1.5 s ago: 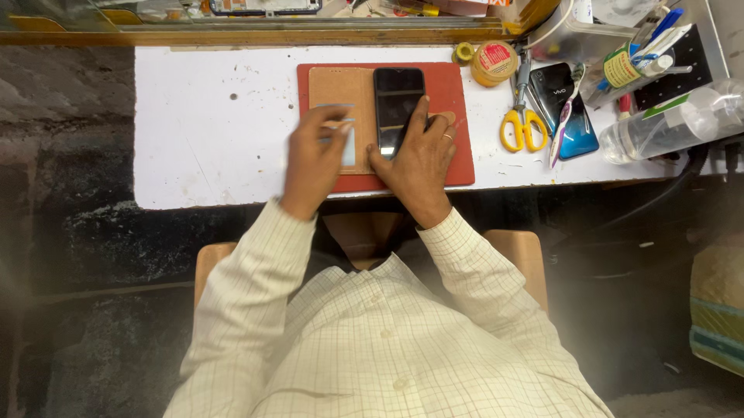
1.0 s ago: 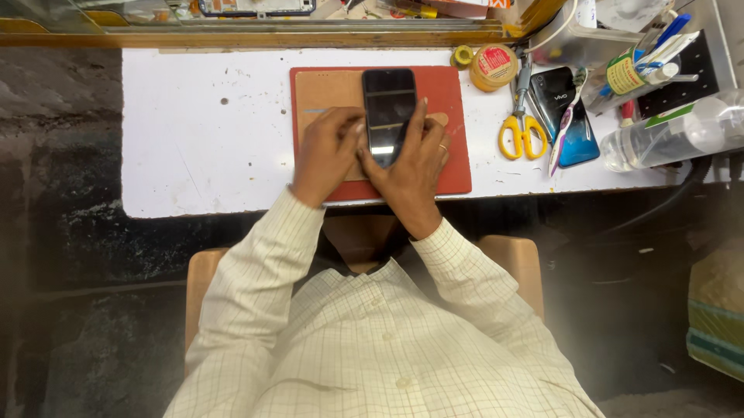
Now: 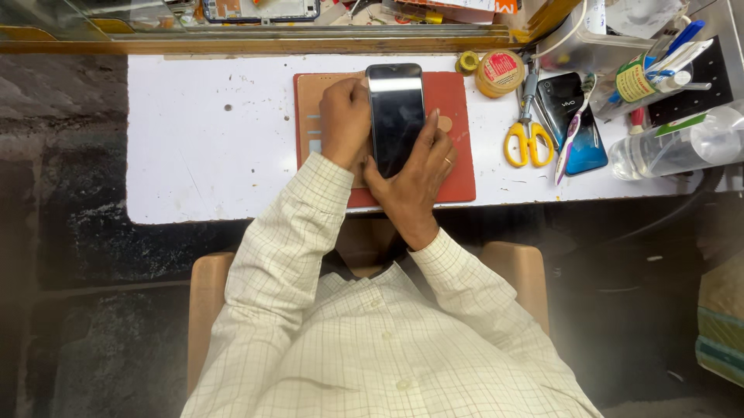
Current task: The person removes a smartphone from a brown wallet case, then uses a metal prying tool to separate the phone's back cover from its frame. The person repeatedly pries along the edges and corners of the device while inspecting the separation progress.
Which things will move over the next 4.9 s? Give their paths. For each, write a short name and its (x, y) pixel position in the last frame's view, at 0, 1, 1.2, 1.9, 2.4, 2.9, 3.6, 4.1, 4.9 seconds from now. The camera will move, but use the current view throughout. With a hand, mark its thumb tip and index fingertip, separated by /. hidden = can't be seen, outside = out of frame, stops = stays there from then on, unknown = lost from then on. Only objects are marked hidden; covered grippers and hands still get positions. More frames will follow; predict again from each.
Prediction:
smartphone with patterned back: (396, 120) (420, 107) (415, 111) (410, 118) (408, 118) (412, 120) (408, 114) (405, 112) (421, 115)
brown leather wallet case: (364, 125) (376, 116) (370, 117) (365, 116) (367, 116) (370, 118) (366, 122) stops
left hand: (364, 82)/(368, 101) (343, 112)/(301, 78) (387, 96)/(383, 81) (382, 86)/(382, 69) (373, 78)/(378, 78) (374, 61)/(378, 64) (426, 56)/(428, 51) (424, 45)/(424, 42) (385, 90)/(425, 51)
right hand: (370, 160)/(438, 112) (402, 155)/(451, 103) (392, 161)/(446, 110) (363, 165)/(442, 122) (361, 165)/(439, 122) (370, 163)/(443, 122) (370, 158)/(430, 123) (369, 159)/(423, 124) (378, 148)/(458, 109)

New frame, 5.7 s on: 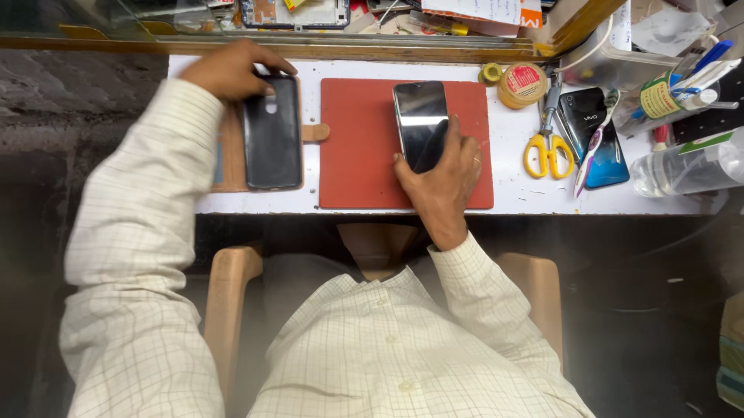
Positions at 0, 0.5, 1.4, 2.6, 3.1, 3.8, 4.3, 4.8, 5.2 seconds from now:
smartphone with patterned back: (422, 128) (420, 133) (419, 134) (419, 127) (418, 143) (423, 142) (426, 143) (426, 135) (436, 133)
brown leather wallet case: (248, 132) (242, 137) (226, 131) (216, 125) stops
metal pin tool on black and red cord: hidden hidden hidden hidden hidden hidden (644, 32) (617, 124) (540, 123)
left hand: (274, 93)/(294, 73) (335, 150)/(318, 139) (215, 120)/(149, 117) (260, 116)/(223, 99) (407, 141)/(363, 114) (450, 147)/(391, 106) (439, 128)/(400, 111) (402, 78)/(436, 88) (406, 70)/(443, 68)
right hand: (400, 160)/(456, 119) (393, 156)/(441, 125) (394, 157)/(435, 125) (400, 154)/(448, 114) (443, 136)/(466, 117) outside outside (610, 145)/(596, 136) (484, 154)/(470, 155)

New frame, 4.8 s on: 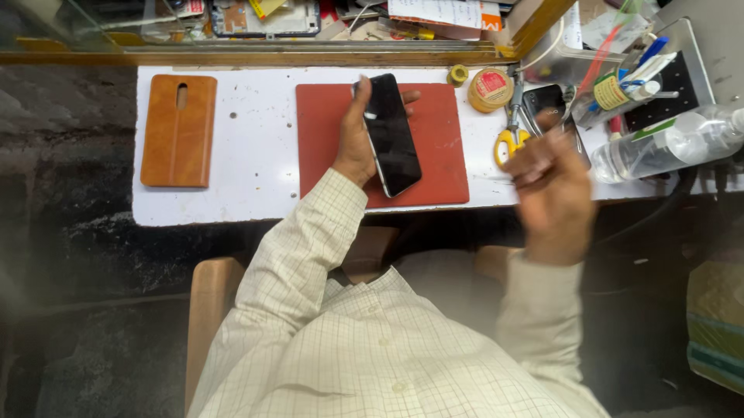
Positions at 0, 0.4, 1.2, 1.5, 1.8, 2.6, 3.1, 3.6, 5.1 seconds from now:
metal pin tool on black and red cord: (566, 114) (490, 117) (463, 88) (475, 86) (475, 98) (467, 93) (468, 100) (465, 103) (597, 45)
left hand: (360, 80)/(396, 87) (363, 72)/(402, 67) (371, 78)/(398, 64) (372, 79)/(397, 65) (368, 81)/(395, 64) (371, 81)/(395, 66) (371, 84)/(395, 64) (372, 83)/(395, 67) (359, 79)/(392, 62)
right hand: (561, 134)/(548, 126) (443, 150)/(431, 152) (399, 119)/(408, 106) (415, 107)/(426, 92) (422, 109)/(420, 96) (412, 97)/(412, 87) (408, 94)/(412, 84) (402, 96)/(405, 87) (371, 176)/(409, 112)

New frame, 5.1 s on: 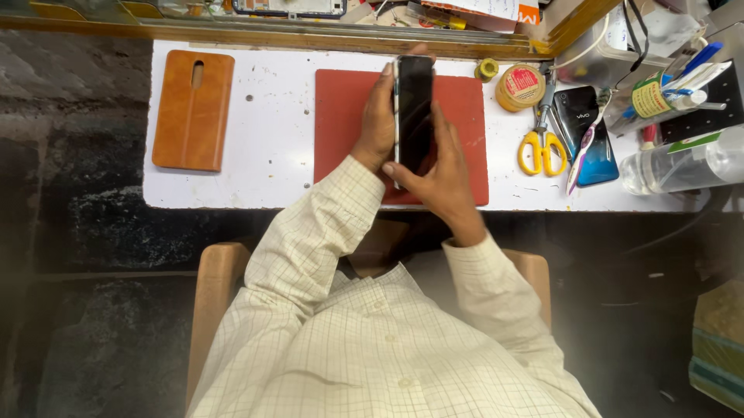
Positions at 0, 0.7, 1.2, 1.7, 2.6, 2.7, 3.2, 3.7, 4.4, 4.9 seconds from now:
smartphone with patterned back: (414, 118) (409, 111) (411, 110) (409, 111) (402, 109) stops
SIM card tray: hidden hidden hidden (379, 86) (368, 87) (368, 87) (366, 87) (327, 85) (256, 79) (251, 75)
left hand: (388, 67)/(422, 52) (381, 88)/(380, 98) (380, 80)/(385, 81) (369, 78)/(367, 88) (359, 81)/(358, 88) (358, 83)/(357, 89) (355, 82)/(355, 88) (306, 78)/(305, 80) (255, 63)/(250, 56) (250, 48)/(243, 40)
right hand: (390, 169)/(435, 106) (378, 154)/(444, 94) (379, 153)/(446, 95) (378, 153)/(445, 94) (379, 152)/(438, 92) stops

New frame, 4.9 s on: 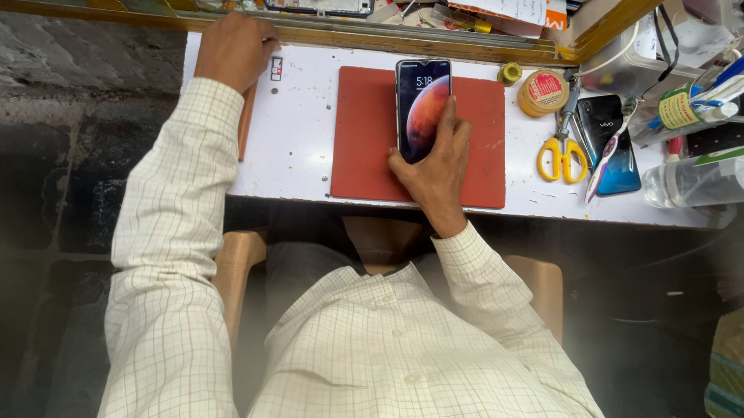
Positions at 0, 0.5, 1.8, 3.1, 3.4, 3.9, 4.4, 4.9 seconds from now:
smartphone with patterned back: (422, 111) (440, 116) (443, 116) (441, 121) (439, 121) (428, 122) (424, 125) (432, 127)
left hand: (277, 43)/(271, 36) (412, 82)/(417, 65) (417, 81)/(427, 82) (413, 80)/(423, 86) (412, 84)/(424, 90) (432, 79)/(429, 80) (428, 83)/(425, 76) (389, 102)/(394, 98)
right hand: (394, 153)/(457, 99) (411, 153)/(464, 97) (396, 154)/(482, 99) (395, 159)/(483, 107) (402, 156)/(481, 108) (400, 156)/(471, 106) (393, 161)/(460, 111) (453, 150)/(453, 108)

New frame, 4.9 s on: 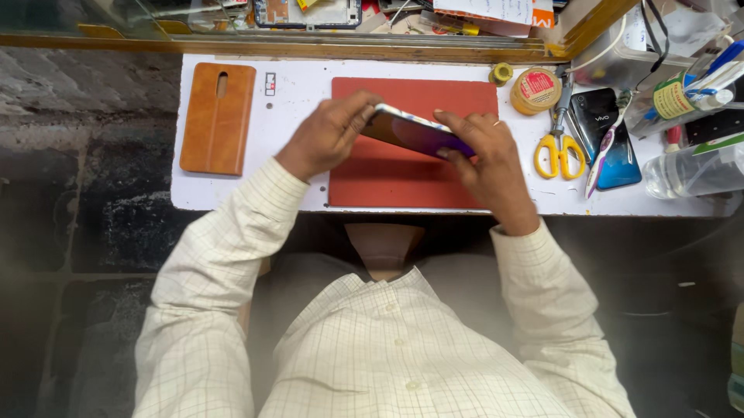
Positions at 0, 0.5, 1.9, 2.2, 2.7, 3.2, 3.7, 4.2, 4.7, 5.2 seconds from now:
smartphone with patterned back: (418, 132) (417, 143) (431, 143) (429, 141) (430, 142) (430, 141) (430, 141) (418, 117) (416, 116) (409, 117)
left hand: (374, 111)/(380, 107) (371, 132)/(376, 126) (401, 127)/(396, 131) (401, 128)/(398, 131) (398, 130)/(401, 129) (399, 131)/(402, 131) (399, 130)/(402, 128) (396, 109)/(366, 76) (405, 122)/(404, 44) (380, 74)/(406, 39)
right hand: (443, 154)/(438, 112) (450, 156)/(430, 118) (444, 159)/(465, 98) (444, 159)/(469, 92) (443, 160)/(475, 89) (441, 160)/(473, 90) (443, 160)/(470, 93) (444, 144)/(457, 133) (425, 102)/(422, 77) (392, 52)/(402, 53)

